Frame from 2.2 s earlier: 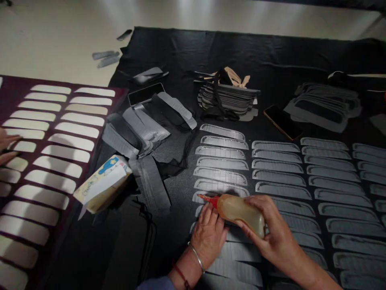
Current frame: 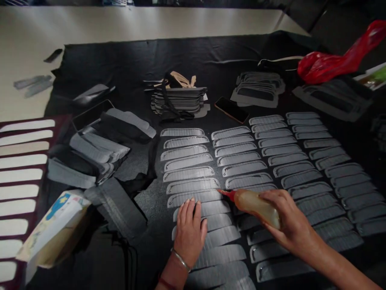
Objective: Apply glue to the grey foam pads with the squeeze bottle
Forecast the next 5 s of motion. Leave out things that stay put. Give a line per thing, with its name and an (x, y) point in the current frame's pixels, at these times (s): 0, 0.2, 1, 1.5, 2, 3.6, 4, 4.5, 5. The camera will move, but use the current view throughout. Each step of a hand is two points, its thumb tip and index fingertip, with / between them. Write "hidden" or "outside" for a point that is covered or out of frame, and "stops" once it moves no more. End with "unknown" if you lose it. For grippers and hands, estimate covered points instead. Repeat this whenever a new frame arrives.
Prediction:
glue squeeze bottle with red nozzle: (255, 205) (260, 209) (260, 213) (265, 209) (265, 212) hidden (232, 224) (200, 232) (199, 228)
left hand: (201, 218)/(201, 204) (201, 218)/(201, 204) (202, 218)/(201, 204) (200, 216)/(200, 205) (200, 218)/(199, 206) (200, 223)/(200, 210) (203, 234)/(198, 218) stops
right hand: (261, 212)/(259, 198) (266, 215)/(264, 200) (265, 220)/(264, 205) (267, 215)/(273, 200) (268, 215)/(274, 203) unknown

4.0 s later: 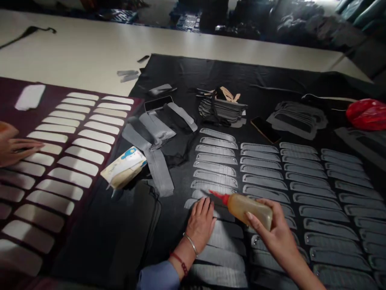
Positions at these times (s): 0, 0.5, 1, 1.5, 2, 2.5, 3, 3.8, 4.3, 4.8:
glue squeeze bottle with red nozzle: (247, 210) (220, 206) (220, 203) (225, 205) (226, 206) (238, 212) (252, 219) (275, 241) (263, 229) (244, 214)
left hand: (214, 218)/(214, 204) (214, 219)/(213, 207) (213, 219)/(213, 206) (215, 219)/(212, 205) (213, 220)/(212, 206) (218, 221)/(216, 205) (224, 225)/(225, 209) (222, 223)/(225, 209) (223, 224)/(226, 209) (225, 225)/(225, 209)
right hand: (251, 212)/(258, 203) (223, 211)/(225, 199) (224, 210)/(225, 196) (230, 213)/(229, 198) (232, 214)/(231, 200) (244, 220)/(242, 205) (259, 230)/(258, 214) (282, 253)/(284, 236) (270, 238)/(271, 224) (250, 222)/(248, 207)

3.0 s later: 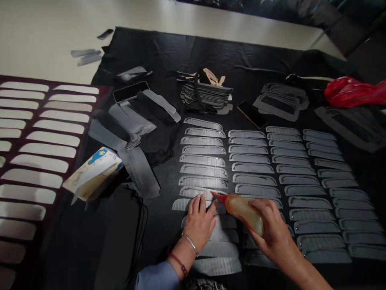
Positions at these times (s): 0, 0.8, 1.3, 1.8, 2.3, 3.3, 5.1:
glue squeeze bottle with red nozzle: (243, 211) (265, 228) (254, 219) (234, 207) (244, 200) (223, 206) hidden
left hand: (216, 217)/(216, 201) (214, 215)/(216, 201) (215, 216)/(217, 201) (217, 217)/(216, 202) (217, 217)/(215, 200) (209, 216)/(204, 199) unknown
right hand: (250, 220)/(248, 205) (272, 238)/(273, 223) (261, 226)/(261, 214) (241, 214)/(239, 200) (250, 200)/(251, 189) (224, 209)/(230, 197) unknown

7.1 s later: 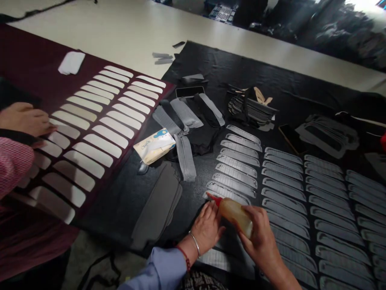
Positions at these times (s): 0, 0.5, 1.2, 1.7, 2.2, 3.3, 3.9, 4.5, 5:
glue squeeze bottle with red nozzle: (235, 215) (240, 217) (256, 225) (267, 233) (280, 244) (295, 253) (300, 260) (296, 255) (290, 250)
left hand: (225, 229)/(222, 210) (225, 225)/(223, 209) (229, 228)/(227, 208) (233, 231)/(235, 213) (232, 230)/(235, 213) (232, 229)/(232, 211) (228, 237)/(230, 219) (224, 230)/(227, 217) (221, 230)/(225, 218)
right hand: (238, 222)/(242, 209) (244, 223)/(247, 211) (262, 235)/(264, 220) (276, 245)/(277, 230) (285, 255)/(290, 240) (302, 257)/(307, 250) (308, 263)/(311, 255) (306, 260)/(308, 251) (297, 254)/(301, 245)

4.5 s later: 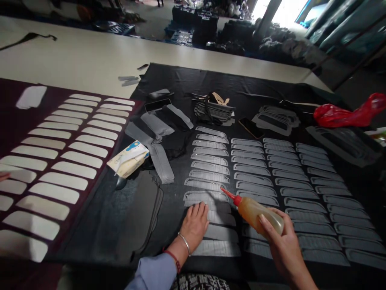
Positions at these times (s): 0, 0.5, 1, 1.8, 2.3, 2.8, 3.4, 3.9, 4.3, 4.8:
glue squeeze bottle with red nozzle: (258, 216) (253, 213) (247, 214) (233, 211) (240, 204) (247, 205) (248, 207) (245, 207) stops
left hand: (207, 219)/(208, 206) (205, 220)/(206, 207) (205, 223)/(204, 209) (205, 222)/(202, 213) (205, 217)/(203, 205) (203, 216)/(205, 204) (206, 218)/(205, 209) (208, 217)/(207, 208) (211, 222)/(209, 208) (211, 228)/(209, 214)
right hand: (261, 216)/(268, 210) (255, 214)/(262, 207) (249, 214)/(255, 207) (234, 212)/(242, 203) (242, 205)/(247, 199) (251, 205)/(254, 200) (252, 209)/(256, 202) (249, 206)/(253, 201) (250, 207)/(254, 201) (249, 211)/(253, 204)

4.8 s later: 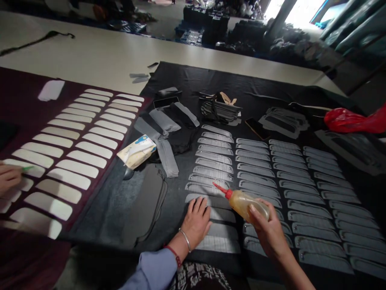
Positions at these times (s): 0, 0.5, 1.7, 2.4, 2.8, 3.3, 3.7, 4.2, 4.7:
glue squeeze bottle with red nozzle: (248, 206) (225, 209) (204, 207) (217, 206) (228, 211) (247, 219) (256, 224) (258, 233) (258, 218)
right hand: (251, 208)/(256, 202) (226, 212)/(232, 201) (211, 212)/(208, 199) (225, 214)/(220, 199) (238, 222)/(231, 204) (255, 232)/(250, 213) (262, 236)/(259, 218) (264, 242)/(263, 226) (266, 218)/(264, 215)

